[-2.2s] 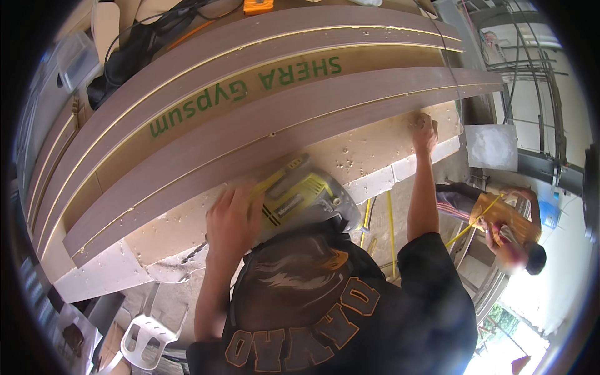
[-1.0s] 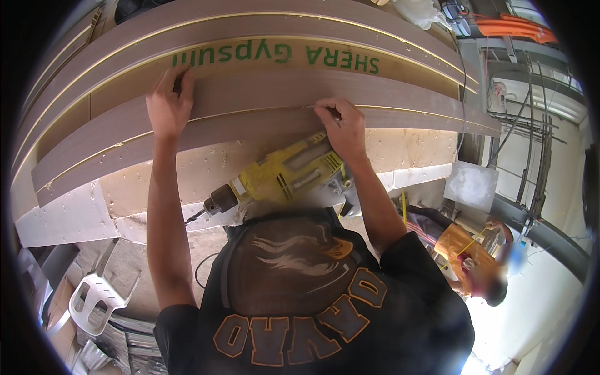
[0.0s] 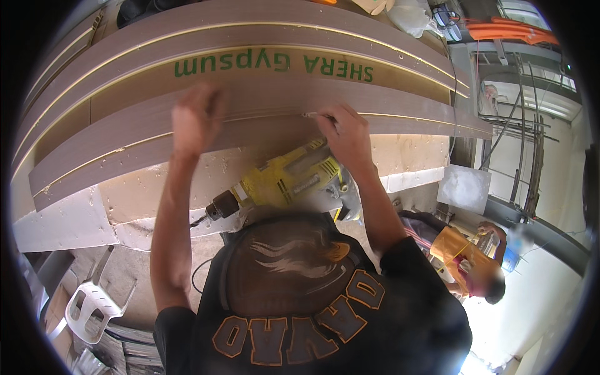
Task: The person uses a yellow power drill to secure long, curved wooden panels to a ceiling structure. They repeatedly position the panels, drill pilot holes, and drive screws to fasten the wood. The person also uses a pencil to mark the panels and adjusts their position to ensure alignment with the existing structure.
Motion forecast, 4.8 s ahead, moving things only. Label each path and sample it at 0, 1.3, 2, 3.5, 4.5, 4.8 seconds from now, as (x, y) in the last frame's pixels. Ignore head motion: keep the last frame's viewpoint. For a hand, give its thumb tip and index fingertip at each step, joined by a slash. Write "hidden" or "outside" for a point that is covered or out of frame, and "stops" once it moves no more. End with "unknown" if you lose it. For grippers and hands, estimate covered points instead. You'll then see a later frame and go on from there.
small metal screw: (310, 114) (329, 136) (308, 121) (319, 123) (307, 120) (315, 129)
left hand: (222, 93)/(220, 86) (282, 126)/(296, 117) (229, 109)/(240, 97) (227, 111)/(238, 98) (226, 103)/(235, 96) (225, 103)/(235, 95)
right hand: (324, 114)/(324, 111) (333, 142)/(333, 133) (309, 125)/(312, 125) (322, 128)/(325, 127) (313, 124)/(315, 117) (323, 127)/(318, 122)

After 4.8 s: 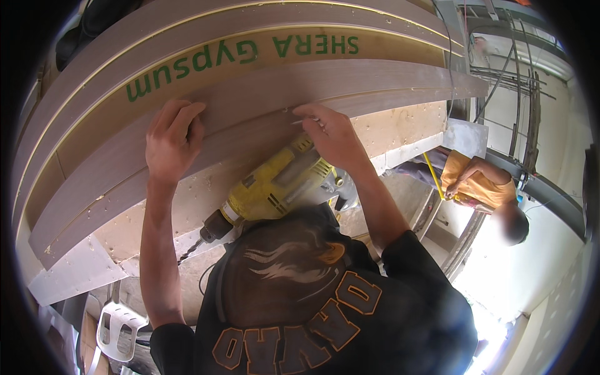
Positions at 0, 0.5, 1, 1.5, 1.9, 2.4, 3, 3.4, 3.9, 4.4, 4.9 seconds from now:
small metal screw: (298, 122) (286, 111) (290, 111) (290, 110) (288, 112) (292, 112) (310, 123) (289, 111) (323, 115) (348, 120) (350, 122)
left hand: (192, 117)/(199, 107) (190, 116)/(197, 106) (190, 116)/(198, 106) (191, 117)/(198, 107) (191, 117)/(198, 107) (189, 113)/(197, 102) (192, 113)/(199, 103) (188, 110)/(195, 99) (191, 108)/(197, 100) (207, 142)/(206, 124) (126, 199)/(109, 183)
right hand: (306, 118)/(300, 112) (307, 121)/(296, 112) (299, 116)/(301, 109) (299, 115)/(301, 112) (293, 117)/(295, 113) (299, 114)/(299, 108) (313, 121)/(311, 115) (294, 111)/(294, 105) (295, 110)/(295, 105) (349, 122)/(351, 115) (357, 124)/(364, 116)

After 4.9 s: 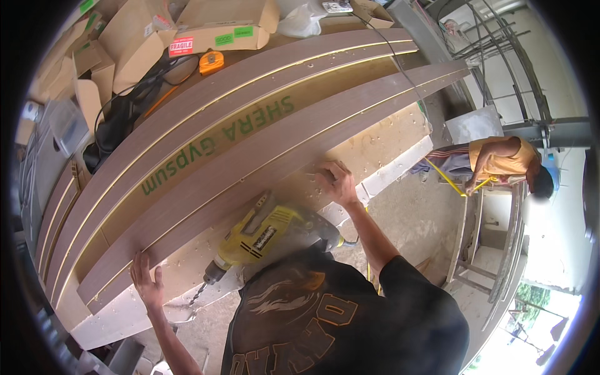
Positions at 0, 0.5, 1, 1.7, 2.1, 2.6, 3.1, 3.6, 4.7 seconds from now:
yellow power drill: (261, 234) (261, 234) (258, 237) (185, 319) (173, 319) (273, 308) (189, 305) (196, 351) (132, 328)
black power cord: (415, 90) (415, 90) (415, 90) (415, 90) (384, 200) (447, 170) (347, 189) (277, 218) (277, 218)
left hand: (159, 254)/(145, 241) (172, 248)/(158, 237) (234, 270)/(243, 261) (184, 329)/(169, 287) (158, 331)/(153, 279) (266, 332)/(267, 271) (167, 320)/(181, 264) (161, 367)/(191, 322) (112, 319)/(149, 295)
right hand: (332, 172)/(335, 163) (332, 169)/(335, 163) (295, 231)/(294, 199) (222, 350)/(215, 315) (342, 231)/(370, 223) (444, 207)/(442, 210) (313, 288)/(315, 276) (181, 345)/(193, 321) outside/(137, 350)

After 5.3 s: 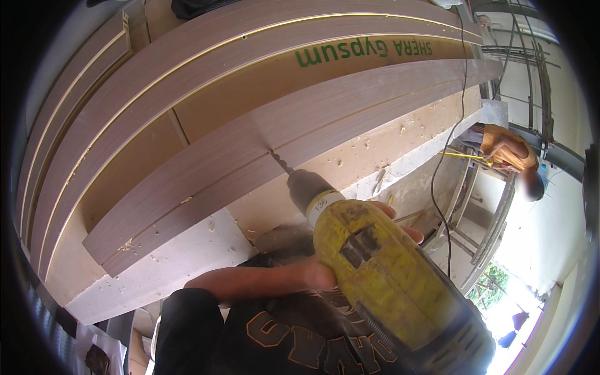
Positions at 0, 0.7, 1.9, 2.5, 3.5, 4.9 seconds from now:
yellow power drill: (377, 267) (367, 268) (362, 273) stops
left hand: (313, 281)/(392, 199) (293, 284)/(391, 211) (283, 291)/(385, 202) (287, 291)/(384, 201) (286, 291)/(384, 198) (286, 293)/(384, 196)
right hand: (421, 365)/(447, 289) (422, 363)/(458, 279) outside/(471, 307) outside/(472, 307) outside/(475, 297) (442, 341)/(456, 310)

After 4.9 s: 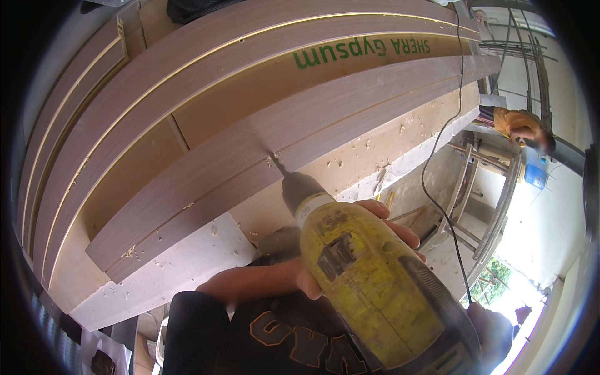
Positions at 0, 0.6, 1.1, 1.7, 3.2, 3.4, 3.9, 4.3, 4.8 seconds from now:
yellow power drill: (364, 277) (392, 296) (396, 299) (393, 283) (362, 282) (363, 282) (379, 268) (367, 252) (323, 191)
left hand: (292, 296)/(386, 199) (336, 338)/(415, 240) (350, 342)/(410, 259) (352, 321)/(406, 228) (300, 301)/(382, 199) (314, 307)/(382, 199) (315, 295)/(385, 200) (349, 285)/(350, 232) (298, 206)/(292, 197)
right hand: (444, 340)/(458, 309) (454, 321)/(472, 302) (453, 316)/(462, 301) (453, 317)/(455, 301) (434, 335)/(447, 309) (432, 333)/(453, 317) (455, 312)/(473, 292) (434, 282)/(417, 236) (362, 189)/(357, 172)

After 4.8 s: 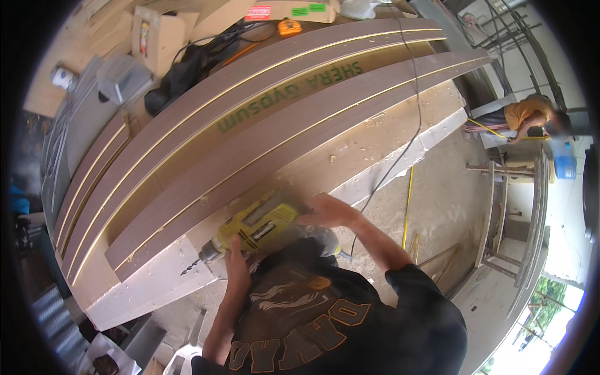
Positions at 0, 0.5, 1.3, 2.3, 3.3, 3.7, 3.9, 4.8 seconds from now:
small metal screw: hidden (371, 127) hidden (208, 194) (202, 197) (200, 194) (226, 187) (206, 210)
left hand: (234, 235)/(243, 233) (225, 247)/(233, 248) (254, 274)/(250, 268) (148, 261)/(149, 262) (154, 265)/(156, 269) (149, 267)/(152, 269) (180, 236)/(175, 228) (145, 253)/(145, 247)
right hand: (300, 222)/(303, 209) (347, 138)/(350, 130) (371, 159)/(370, 150) (217, 191)/(214, 187) (212, 190)/(212, 189) (213, 185)/(211, 180) (240, 180)/(239, 175) (218, 214)/(214, 205)

